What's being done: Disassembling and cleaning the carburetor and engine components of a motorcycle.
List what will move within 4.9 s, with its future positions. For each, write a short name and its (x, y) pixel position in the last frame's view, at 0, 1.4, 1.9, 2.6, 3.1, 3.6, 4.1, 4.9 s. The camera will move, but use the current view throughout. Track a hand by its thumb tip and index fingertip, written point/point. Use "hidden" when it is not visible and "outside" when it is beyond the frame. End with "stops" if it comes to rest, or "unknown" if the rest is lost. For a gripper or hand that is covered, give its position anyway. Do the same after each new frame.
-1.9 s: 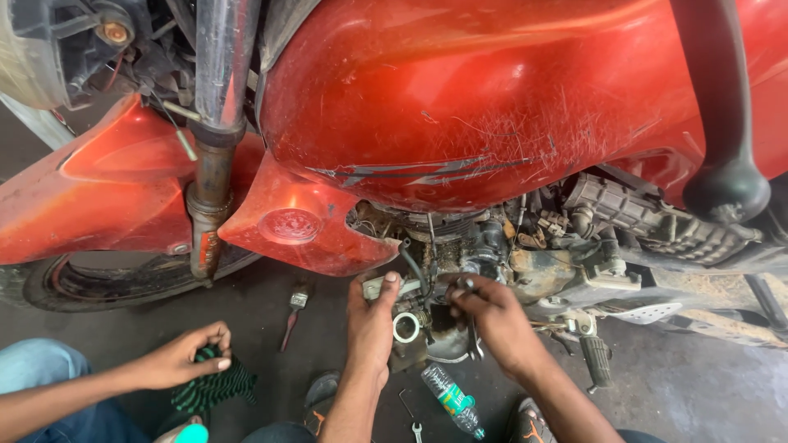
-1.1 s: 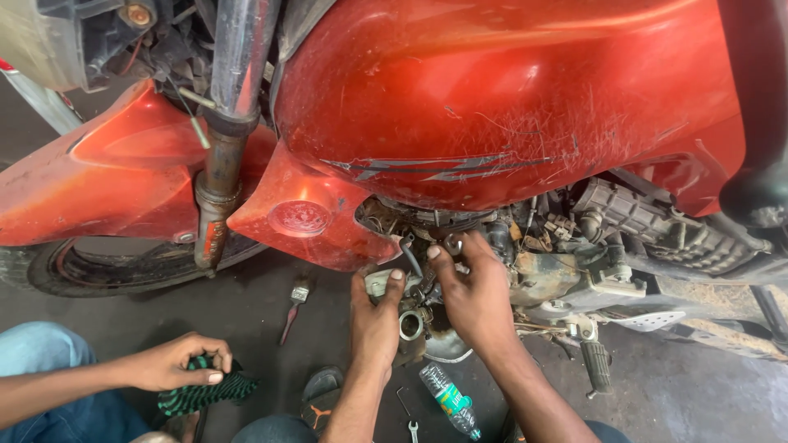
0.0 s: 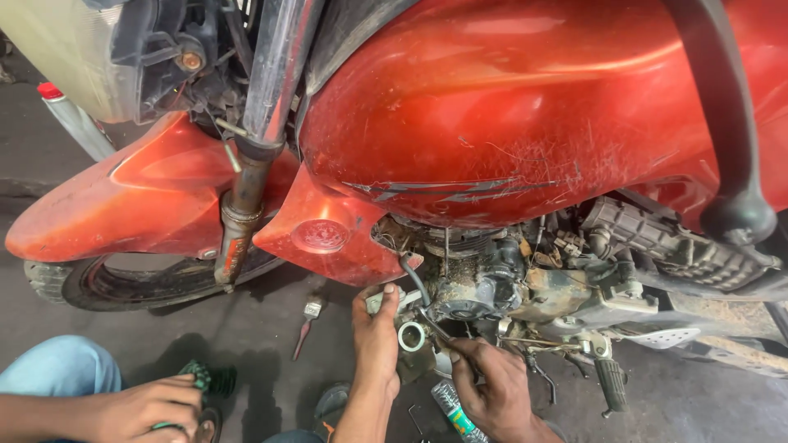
steel combination wrench: (443, 338) (457, 310) (438, 337) (467, 304) (444, 277) (436, 297) (449, 294) (467, 303)
left hand: (389, 288)/(384, 286) (399, 292)/(377, 283) (383, 294)/(389, 301) (396, 295)/(386, 294) (404, 296)/(378, 287) (407, 297)/(383, 285) (409, 297)/(382, 280) (401, 291)/(387, 282)
right hand: (456, 354)/(456, 343) (473, 319)/(467, 303) (452, 363)/(448, 353) (487, 306)/(489, 286) (448, 253)/(449, 229) (429, 266)/(442, 244) (448, 287)/(453, 263) (478, 299)/(485, 263)

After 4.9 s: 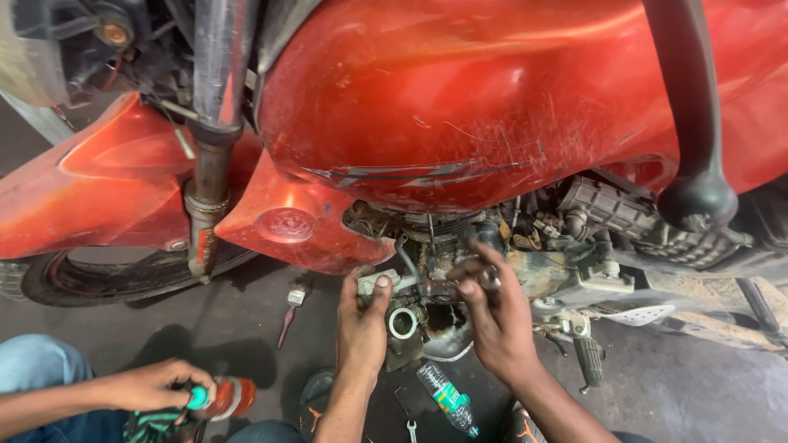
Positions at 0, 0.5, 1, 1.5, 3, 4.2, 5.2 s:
steel combination wrench: (453, 288) (430, 261) (427, 327) (443, 279) (438, 282) (466, 282) (465, 301)
left hand: (385, 277)/(372, 268) (390, 280)/(370, 264) (368, 280)/(380, 283) (375, 281)/(382, 280) (391, 304)/(369, 283) (371, 299)/(425, 309) (352, 273)/(426, 293)
right hand: (464, 284)/(471, 247) (420, 256)/(423, 223) (432, 353)/(429, 341) (437, 273)/(438, 237) (411, 292)/(414, 297) (439, 297)/(438, 293) (440, 314)/(434, 295)

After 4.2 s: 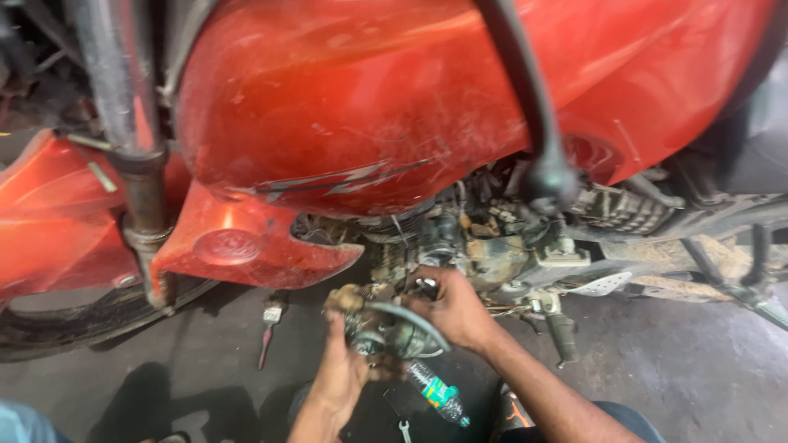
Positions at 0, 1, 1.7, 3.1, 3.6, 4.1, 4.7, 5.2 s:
steel combination wrench: (426, 284) (428, 303) (427, 298) (436, 299) (433, 302) (440, 300) (435, 296) (433, 294)
left hand: (332, 314)/(391, 316) (308, 291)/(388, 300) (306, 290)/(386, 299) (307, 290)/(388, 298) (312, 292)/(386, 297) (314, 291)/(392, 294) (316, 293)/(392, 296) (309, 295)/(378, 297)
right hand: (401, 303)/(401, 298) (405, 320)/(397, 300) (409, 320)/(403, 300) (409, 322)/(403, 306) (407, 317)/(404, 311) (416, 322)/(411, 306) stops

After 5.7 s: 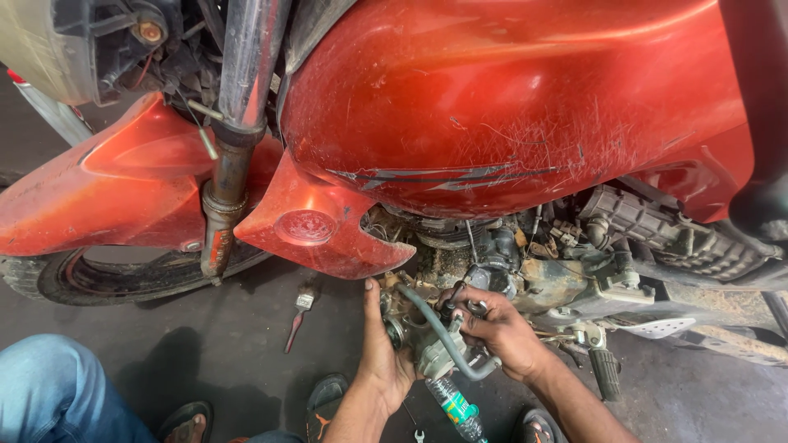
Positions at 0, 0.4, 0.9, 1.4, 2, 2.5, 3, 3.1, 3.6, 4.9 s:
right hand: (455, 324)/(441, 306) (461, 325)/(450, 301) (461, 326)/(452, 309) (462, 329)/(448, 305) (456, 331)/(446, 308) (456, 317)/(449, 308) stops

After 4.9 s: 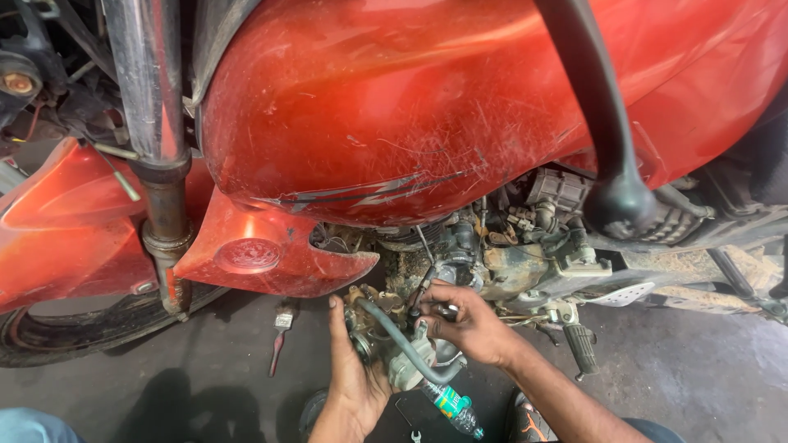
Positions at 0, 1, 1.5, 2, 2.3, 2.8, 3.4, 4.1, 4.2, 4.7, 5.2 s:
metal carburetor with grey hose: (389, 341) (391, 340) (384, 343) (381, 325) (366, 325) (366, 328) (373, 329) (385, 345) (383, 340) (390, 334) (382, 337)
steel combination wrench: (446, 310) (447, 316) (446, 328) (473, 306) (441, 305) (435, 316) (429, 335) (428, 298) (431, 295) (443, 291) (463, 282)
left hand: (326, 299)/(400, 309) (330, 299)/(401, 310) (318, 303)/(402, 318) (319, 298)/(392, 304) (319, 300)/(388, 323) (322, 302)/(387, 322) (332, 304)/(395, 327) (352, 315)/(415, 352) (352, 311)/(412, 349) (355, 307)/(420, 343) (350, 308)/(415, 335)
right hand: (421, 328)/(420, 316) (419, 332)/(422, 318) (437, 315)/(423, 308) (470, 292)/(462, 282) (476, 305)/(466, 297) (459, 349)/(451, 331) (456, 364)/(448, 349) (459, 270)/(453, 271) (467, 264)/(460, 263) (469, 277)/(457, 279) (494, 264)/(486, 267)

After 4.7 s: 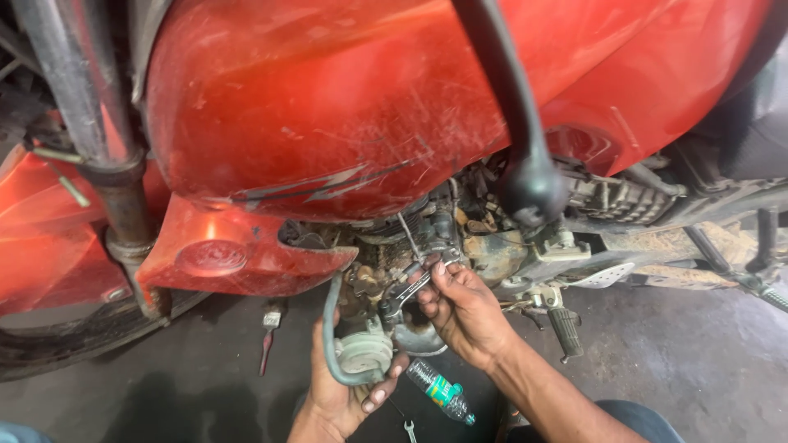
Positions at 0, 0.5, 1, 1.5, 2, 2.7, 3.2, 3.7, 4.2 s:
metal carburetor with grey hose: (363, 331) (355, 335) (360, 333) (360, 336) (377, 343) (384, 345) (387, 347) (384, 336) (382, 341)
steel combination wrench: (416, 284) (434, 275) (426, 344) (431, 331) (426, 293) (425, 294) (427, 301) (433, 290) (420, 300)
left hand: (327, 306)/(395, 338) (321, 307)/(389, 331) (323, 310)/(396, 336) (325, 307)/(397, 341) (341, 308)/(412, 353) (348, 307)/(416, 354) (350, 309)/(415, 345) (346, 307)/(413, 332) (349, 308)/(417, 341)
right hand: (441, 269)/(430, 271) (465, 255)/(457, 258) (434, 356)/(435, 343) (445, 335)/(438, 326) (450, 261)/(437, 274) (443, 258)/(432, 271) (435, 271)/(432, 271) (441, 268)/(440, 267) (431, 268)/(427, 265)

